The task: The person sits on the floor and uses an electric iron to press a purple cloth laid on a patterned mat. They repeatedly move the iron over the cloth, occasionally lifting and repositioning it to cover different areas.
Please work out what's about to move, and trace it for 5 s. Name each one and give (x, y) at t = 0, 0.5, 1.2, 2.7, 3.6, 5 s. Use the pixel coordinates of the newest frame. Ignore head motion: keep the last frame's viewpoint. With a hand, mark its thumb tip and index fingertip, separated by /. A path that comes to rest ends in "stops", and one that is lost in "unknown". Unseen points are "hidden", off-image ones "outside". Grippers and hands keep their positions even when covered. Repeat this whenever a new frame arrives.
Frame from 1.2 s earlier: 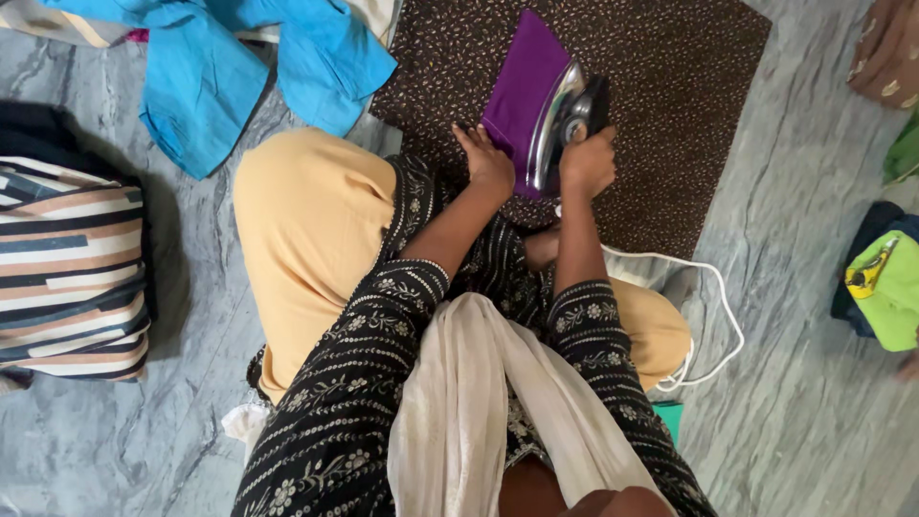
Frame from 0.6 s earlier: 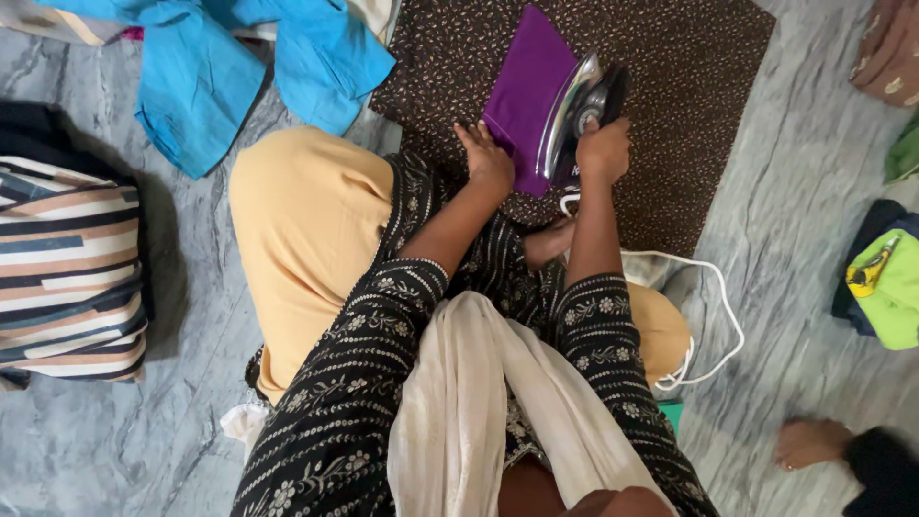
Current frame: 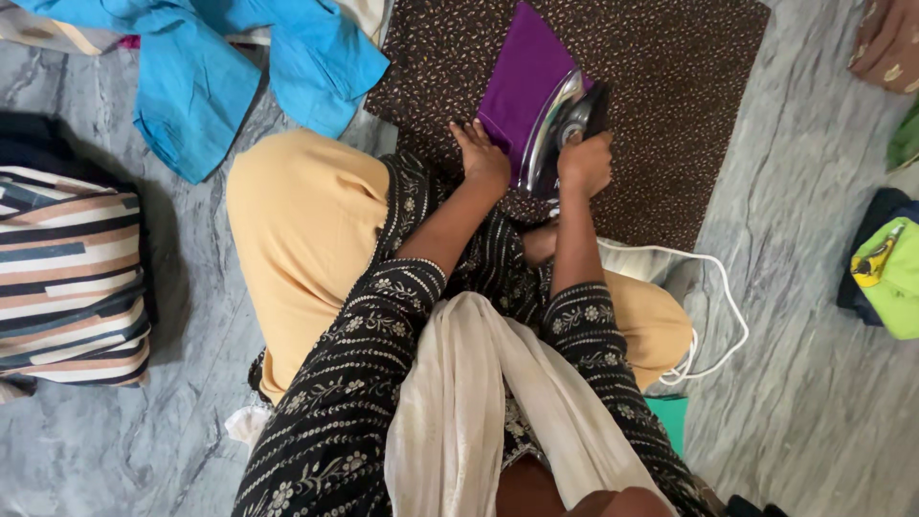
black and chrome electric iron: (561, 129) (578, 109) (542, 106) (552, 90) (525, 98) (562, 116)
purple cloth: (526, 90) (530, 90) (515, 97) (517, 101) (503, 95) (518, 95)
left hand: (495, 169)/(484, 145) (496, 143)/(489, 139) (515, 174)/(509, 165) (515, 176)/(516, 166) (514, 181)/(512, 174) (510, 181)/(510, 175)
right hand: (575, 132)/(600, 142) (590, 108)/(614, 117) (558, 116)/(585, 89) (570, 90)/(592, 70) (548, 101)/(567, 78) (573, 125)/(599, 126)

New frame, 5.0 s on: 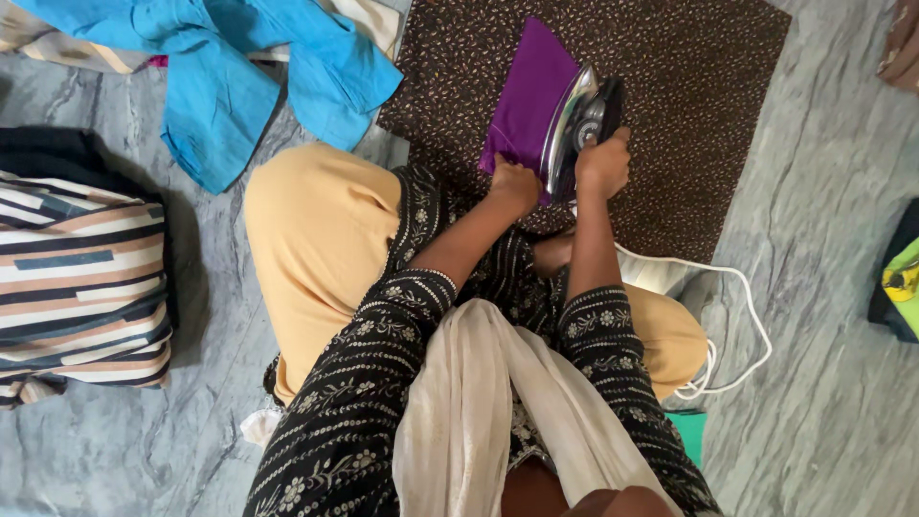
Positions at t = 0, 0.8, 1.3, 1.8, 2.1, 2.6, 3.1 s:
black and chrome electric iron: (580, 129) (571, 130) (546, 119) (565, 106) (547, 132) (539, 119) (553, 99)
left hand: (529, 193)/(529, 186) (527, 176)/(527, 175) (519, 165)/(517, 164) (515, 160)/(514, 163) (513, 149)/(512, 151) (509, 153)/(497, 137) (509, 155)/(498, 139)
right hand: (591, 138)/(617, 138) (578, 140)/(605, 138) (564, 126)/(587, 120) (576, 112)/(601, 108) (561, 140)/(585, 131) (557, 125)/(579, 118) (566, 104)/(590, 96)

